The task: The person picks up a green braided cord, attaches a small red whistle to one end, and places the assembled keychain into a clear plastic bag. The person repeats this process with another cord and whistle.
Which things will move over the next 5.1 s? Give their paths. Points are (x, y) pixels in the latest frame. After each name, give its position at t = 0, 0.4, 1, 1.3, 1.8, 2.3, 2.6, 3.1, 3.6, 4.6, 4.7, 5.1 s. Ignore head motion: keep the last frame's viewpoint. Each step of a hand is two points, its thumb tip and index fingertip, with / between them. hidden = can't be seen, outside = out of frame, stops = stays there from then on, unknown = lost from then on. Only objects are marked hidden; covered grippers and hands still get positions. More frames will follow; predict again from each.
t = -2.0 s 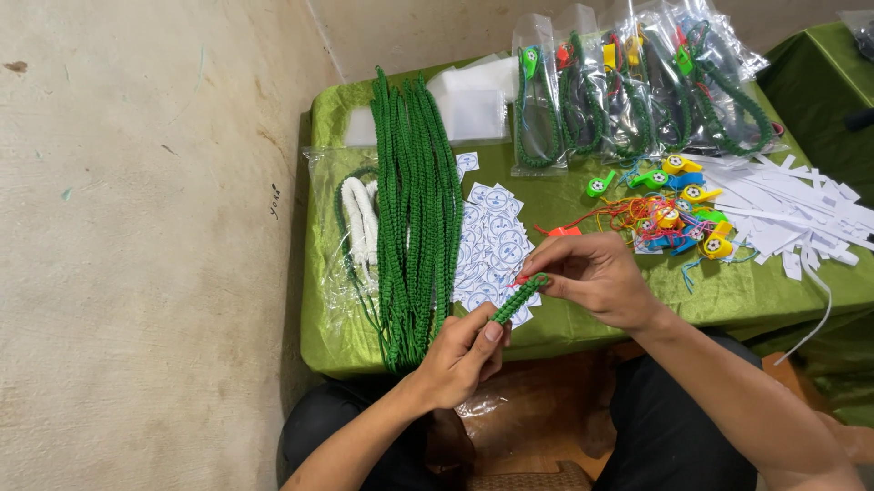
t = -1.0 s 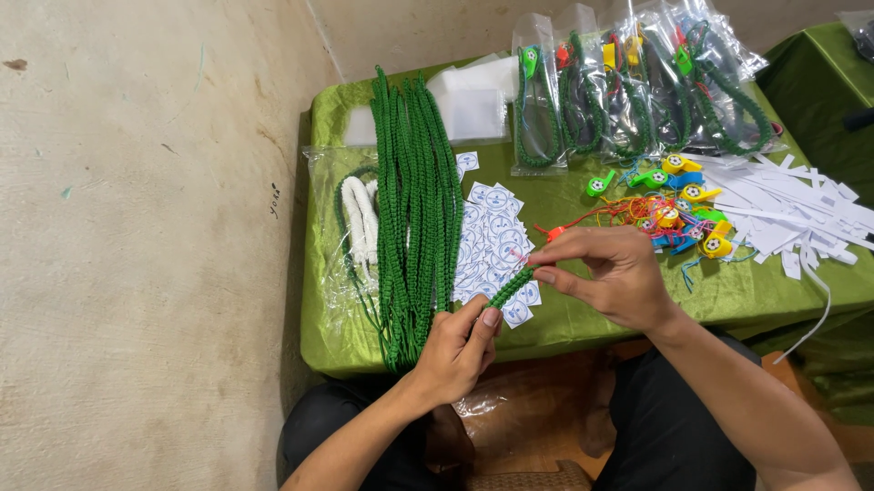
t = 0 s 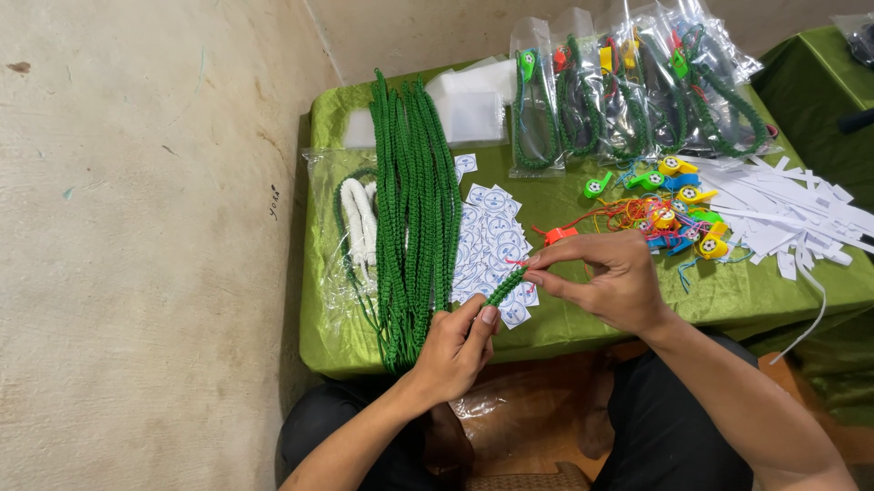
green braided cord: (504, 288) (502, 287) (476, 297) (475, 296) (469, 296) (459, 294) (454, 301) (452, 307) (424, 291) (483, 335) (483, 337) (489, 340)
red whistle with string: (560, 236) (554, 235) (503, 314) (494, 325) (504, 300) (487, 293) (485, 317) (471, 316) (460, 299) (514, 335) stops
left hand: (494, 310)/(494, 338) (487, 313)/(493, 338) (487, 315)/(505, 295) (485, 318)/(500, 313) (474, 323)/(500, 289) (461, 329)/(487, 273) (483, 322)/(493, 294) (471, 321)/(491, 311) (439, 299)/(463, 267) (507, 346)/(520, 339) (513, 339)/(519, 342) (511, 344)/(512, 350)
right hand: (535, 282)/(534, 267) (556, 259)/(546, 243) (678, 167)/(682, 155) (665, 167)/(667, 157) (682, 157)/(686, 147) (695, 155)/(699, 146) (675, 158)/(674, 144) (592, 208)/(569, 211) (516, 331)/(513, 331) (620, 241)/(600, 238) (590, 239)/(570, 239) (525, 332)/(512, 332)

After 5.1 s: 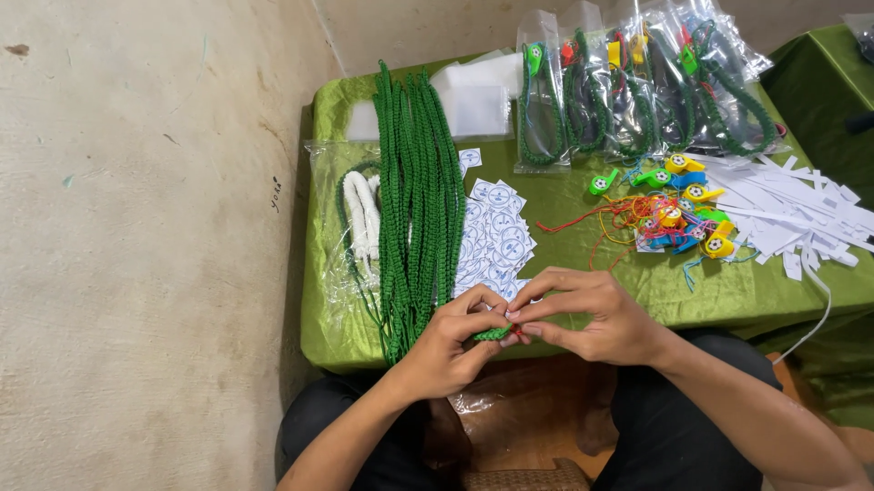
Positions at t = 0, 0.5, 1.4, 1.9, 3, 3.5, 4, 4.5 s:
red whistle with string: (519, 334) (523, 339) (518, 340) (516, 340) (510, 335) (512, 331) (514, 326) (501, 317)
left hand: (513, 338)/(514, 345) (518, 344)/(520, 343) (503, 341)/(510, 327) (510, 335)/(520, 320) (498, 334)/(514, 316) (509, 350)/(509, 338) (514, 338)/(514, 325) (506, 332)/(508, 309)
right hand: (527, 327)/(514, 326) (526, 325)/(522, 331) (524, 339)/(523, 331) (527, 333)/(522, 324) (522, 316)/(522, 305) (520, 338)/(523, 338) (526, 330)/(525, 317) (539, 315)/(544, 304)

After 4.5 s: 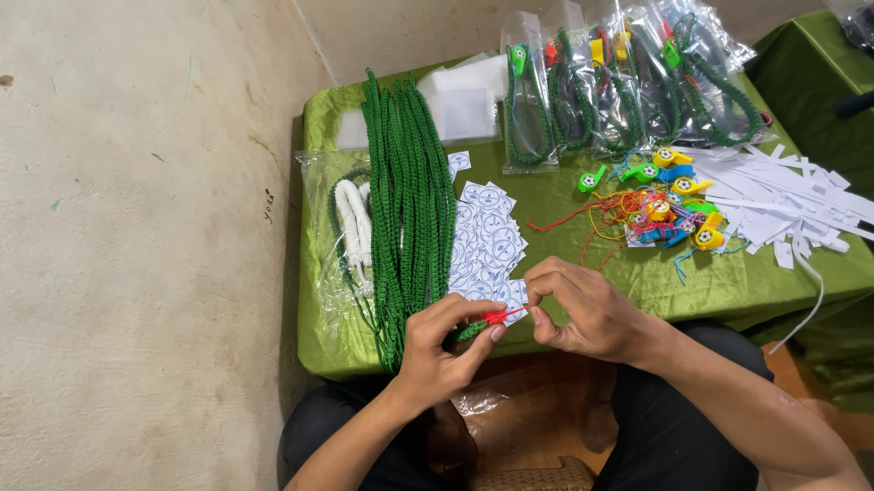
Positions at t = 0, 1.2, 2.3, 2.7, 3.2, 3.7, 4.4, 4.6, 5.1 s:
green braided cord: (468, 331) (478, 338) (464, 338) (458, 337) (474, 330) (570, 245) (387, 228) (364, 242) (383, 282)
red whistle with string: (494, 318) (468, 353) (479, 308) (503, 323) (534, 296) (737, 147) (576, 249) (542, 321) (445, 371)
left hand: (499, 333)/(501, 309) (493, 344)/(489, 336) (488, 335)/(496, 306) (495, 338)/(496, 316) (502, 343)/(500, 302) (446, 313)/(452, 331) (327, 285)/(345, 263) (311, 294)/(320, 272) (352, 285)/(344, 254)
right hand: (532, 314)/(536, 303) (542, 282)/(548, 285) (526, 395)/(521, 386) (546, 347)/(533, 308) (546, 315)/(527, 289) (711, 167)/(747, 139) (576, 272)/(570, 246) (552, 336)/(533, 323) (505, 357)/(481, 358)

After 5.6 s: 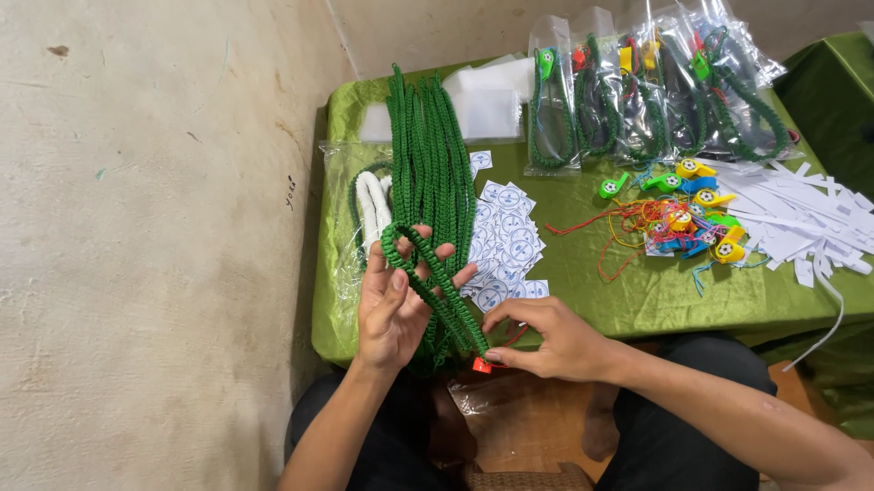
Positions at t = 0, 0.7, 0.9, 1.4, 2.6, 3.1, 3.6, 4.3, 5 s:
green braided cord: (426, 273) (454, 276) (466, 265) (530, 203) (645, 128) (672, 131) (626, 165) (668, 162) (560, 293)
red whistle with string: (482, 366) (499, 354) (491, 356) (581, 332) (630, 276) (615, 261) (574, 278) (636, 301) hidden
clear plastic bag: hidden hidden hidden hidden (490, 56) (531, 95) (520, 120) (482, 298) (555, 357)
left hand: (399, 272)/(399, 249) (424, 260)/(428, 258) (437, 235)/(434, 231) (484, 176)/(479, 169) (471, 54)/(477, 52) (465, 80)/(484, 87) (447, 109)/(465, 112) (316, 262)/(391, 293) (551, 367)/(549, 335)
right hand: (490, 355)/(483, 332) (497, 326)/(481, 304) (510, 313)/(487, 300) (562, 272)/(546, 255) (635, 227)/(627, 209) (615, 181)/(611, 205) (563, 220)/(594, 235) (598, 277)/(660, 268) (573, 352)/(623, 332)

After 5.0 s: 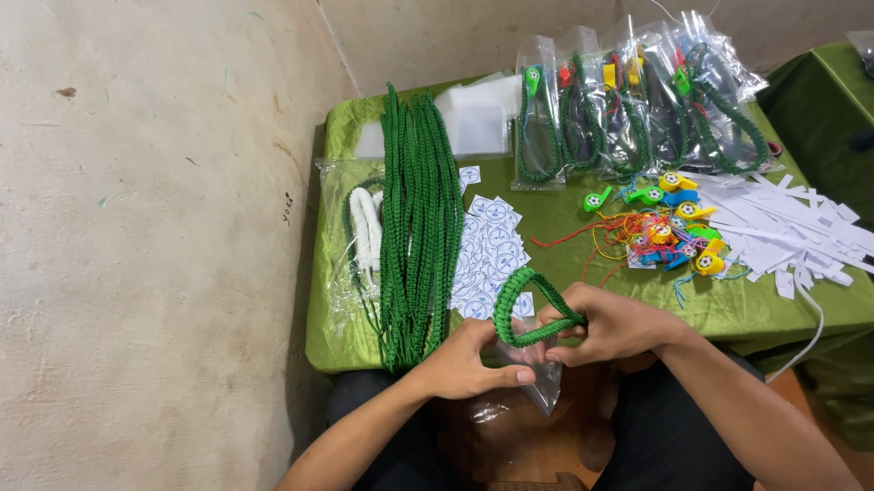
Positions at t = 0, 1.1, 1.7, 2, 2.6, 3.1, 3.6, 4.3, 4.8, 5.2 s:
green braided cord: (533, 307) (577, 234) (579, 231) (557, 291) (550, 298) (547, 301) (552, 302) (547, 335) (546, 373) (523, 389)
red whistle with string: hidden (603, 335) (623, 333) hidden hidden hidden hidden hidden hidden hidden
clear plastic bag: (530, 368) (470, 320) (451, 329) (471, 338) (492, 348) (493, 355) (486, 352) (497, 377) (509, 399) (511, 417)
left hand: (526, 378)/(526, 347) (458, 289)/(460, 286) (440, 295)/(441, 286) (478, 326)/(476, 312) (495, 348)/(491, 333) (494, 356)/(493, 335) (490, 351)/(484, 336) (504, 360)/(485, 366) (527, 389)/(528, 368) (550, 396)/(536, 382)
right hand: (546, 363)/(591, 343) (596, 270)/(573, 268) (576, 289)/(562, 269) (582, 303)/(564, 293) (583, 305)/(580, 277) (579, 310)/(577, 282) (589, 307)/(588, 282) (578, 336)/(569, 310) (598, 367)/(554, 345) (567, 372)/(542, 355)

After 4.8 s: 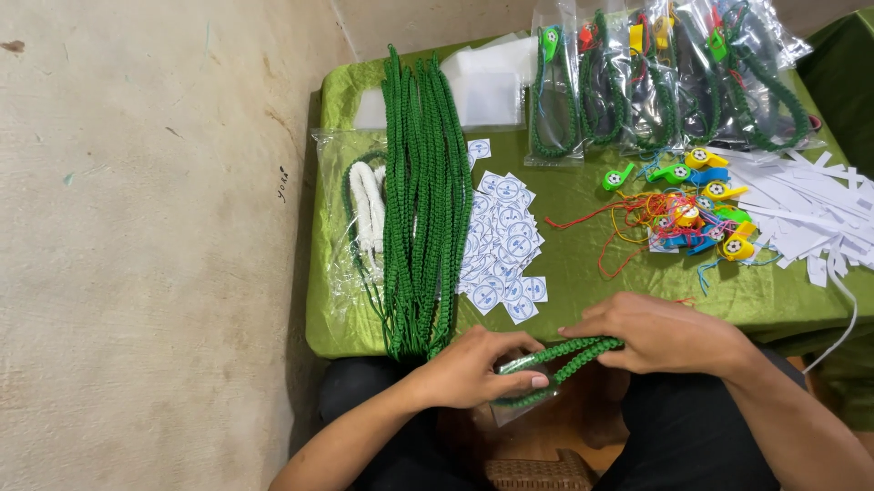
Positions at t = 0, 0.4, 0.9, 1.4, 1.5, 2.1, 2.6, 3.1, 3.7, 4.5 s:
green braided cord: (557, 363) (533, 380) (540, 366) (544, 348) (544, 348) (530, 354) (546, 338) (533, 349) (527, 351) (529, 357)
red whistle with string: hidden hidden hidden (645, 307) (634, 294) (589, 288) (590, 273) (563, 294) (553, 307) (553, 315)
clear plastic bag: (520, 393) (521, 410) (501, 404) (512, 393) (512, 393) (520, 382) (540, 358) (524, 368) stops
left hand: (540, 384)/(541, 360) (564, 390)/(547, 374) (550, 375)/(545, 373) (552, 360)/(555, 347) (550, 356)/(554, 345) (555, 342)/(554, 324) (535, 323)/(553, 300) (534, 331)/(546, 295) (530, 323)/(542, 296) (534, 334)/(547, 302)
right hand: (613, 358)/(567, 334) (581, 364)/(554, 345) (590, 360)/(561, 336) (599, 330)/(586, 295) (592, 320)/(590, 301) (573, 310)/(569, 277) (574, 293)/(589, 260) (569, 318)/(550, 268) (576, 322)/(549, 281) (562, 316)/(570, 303)

